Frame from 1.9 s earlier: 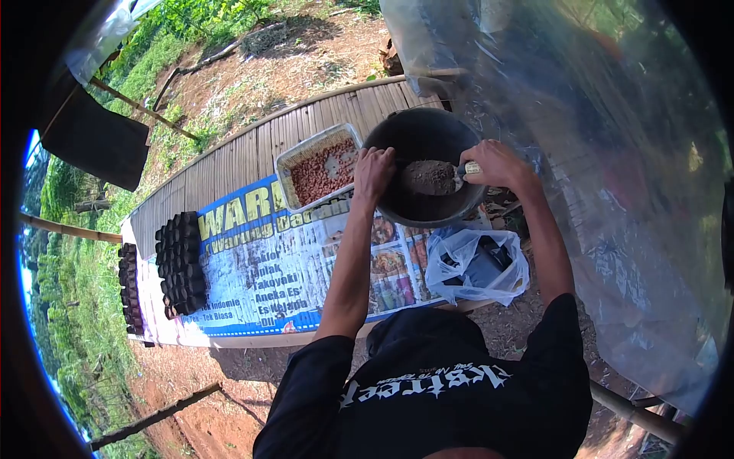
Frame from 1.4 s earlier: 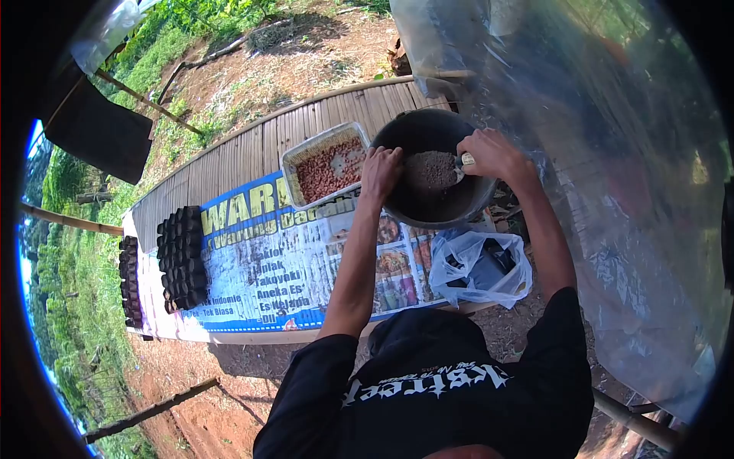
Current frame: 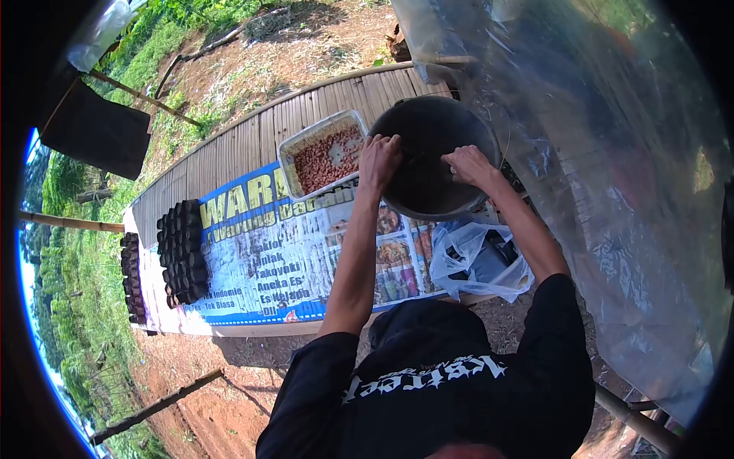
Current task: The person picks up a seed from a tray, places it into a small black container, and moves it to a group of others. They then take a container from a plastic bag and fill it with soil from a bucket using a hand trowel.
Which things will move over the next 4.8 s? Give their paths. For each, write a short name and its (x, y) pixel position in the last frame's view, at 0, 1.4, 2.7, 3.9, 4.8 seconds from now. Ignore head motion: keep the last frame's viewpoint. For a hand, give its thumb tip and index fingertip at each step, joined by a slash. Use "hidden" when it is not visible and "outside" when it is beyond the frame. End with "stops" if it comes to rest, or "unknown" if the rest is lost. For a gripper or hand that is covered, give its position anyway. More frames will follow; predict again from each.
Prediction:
metal hand trowel: (447, 172) (449, 159) (442, 145) (440, 191) (444, 150)
right hand: (455, 174)/(452, 163) (482, 160)/(477, 144) (474, 147)/(466, 130) (463, 192)/(458, 176) (480, 151)/(471, 133)

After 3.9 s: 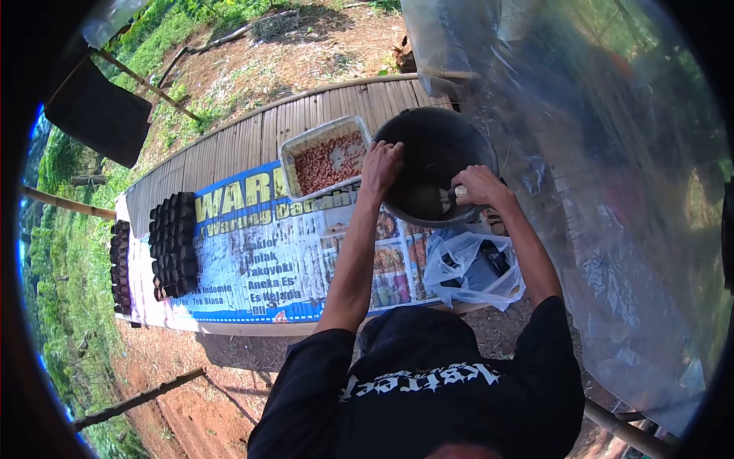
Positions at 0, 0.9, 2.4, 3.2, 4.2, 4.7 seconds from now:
metal hand trowel: (438, 200) (446, 160) hidden hidden hidden hidden
right hand: (460, 201)/(456, 186) (480, 163)/(473, 145) (434, 170)/(433, 160) (445, 152)/(449, 151) (422, 161)/(428, 161) (424, 161)/(428, 160)

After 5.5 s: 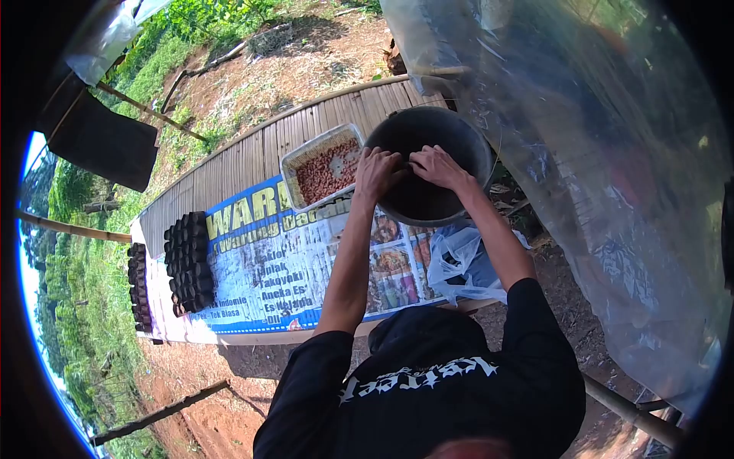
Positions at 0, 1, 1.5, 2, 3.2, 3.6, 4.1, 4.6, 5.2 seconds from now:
left hand: (405, 171)/(398, 163) (396, 161)/(390, 160) (393, 167)/(390, 166) (392, 169)/(391, 163) (398, 165)/(387, 169) (394, 162)/(387, 165) (394, 156)/(387, 158) (395, 167)/(388, 168) (401, 169)/(402, 164)
right hand: (412, 166)/(414, 161) (417, 174)/(424, 172) (415, 163)/(423, 164) (417, 170)/(425, 169) (417, 155)/(424, 156) (418, 155)/(425, 157) (418, 153)/(426, 157) (421, 167)/(430, 163) (418, 161)/(419, 157)

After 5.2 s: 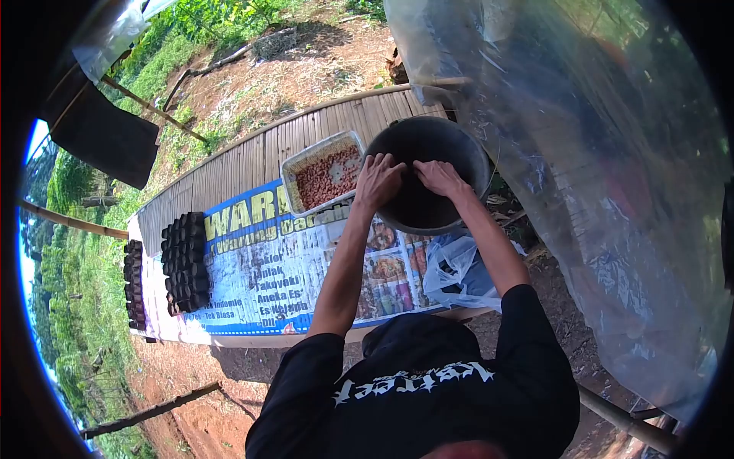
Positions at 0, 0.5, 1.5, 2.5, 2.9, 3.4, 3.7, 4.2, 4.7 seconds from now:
metal hand trowel: hidden hidden (446, 199) (450, 170) (446, 168) (445, 165) (453, 159) hidden hidden
right hand: (417, 170)/(418, 166) (425, 166)/(428, 162) (455, 189)/(452, 189) (479, 170)/(474, 153) (474, 167)/(470, 149) (473, 164)/(468, 147) (476, 162)/(479, 151) (417, 175)/(430, 180) (419, 177)/(423, 181)

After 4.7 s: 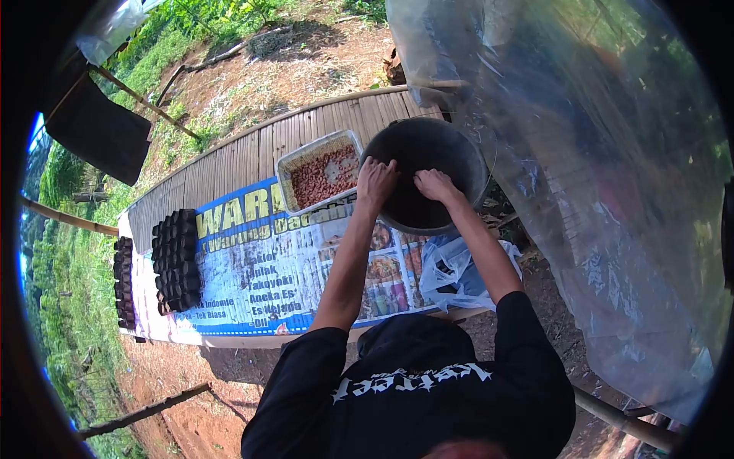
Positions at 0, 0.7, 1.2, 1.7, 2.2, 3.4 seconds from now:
right hand: (416, 177)/(420, 181) (414, 168)/(421, 171) (417, 170)/(423, 175) (429, 174)/(436, 170) (437, 190)/(434, 188) (462, 173)/(463, 155)

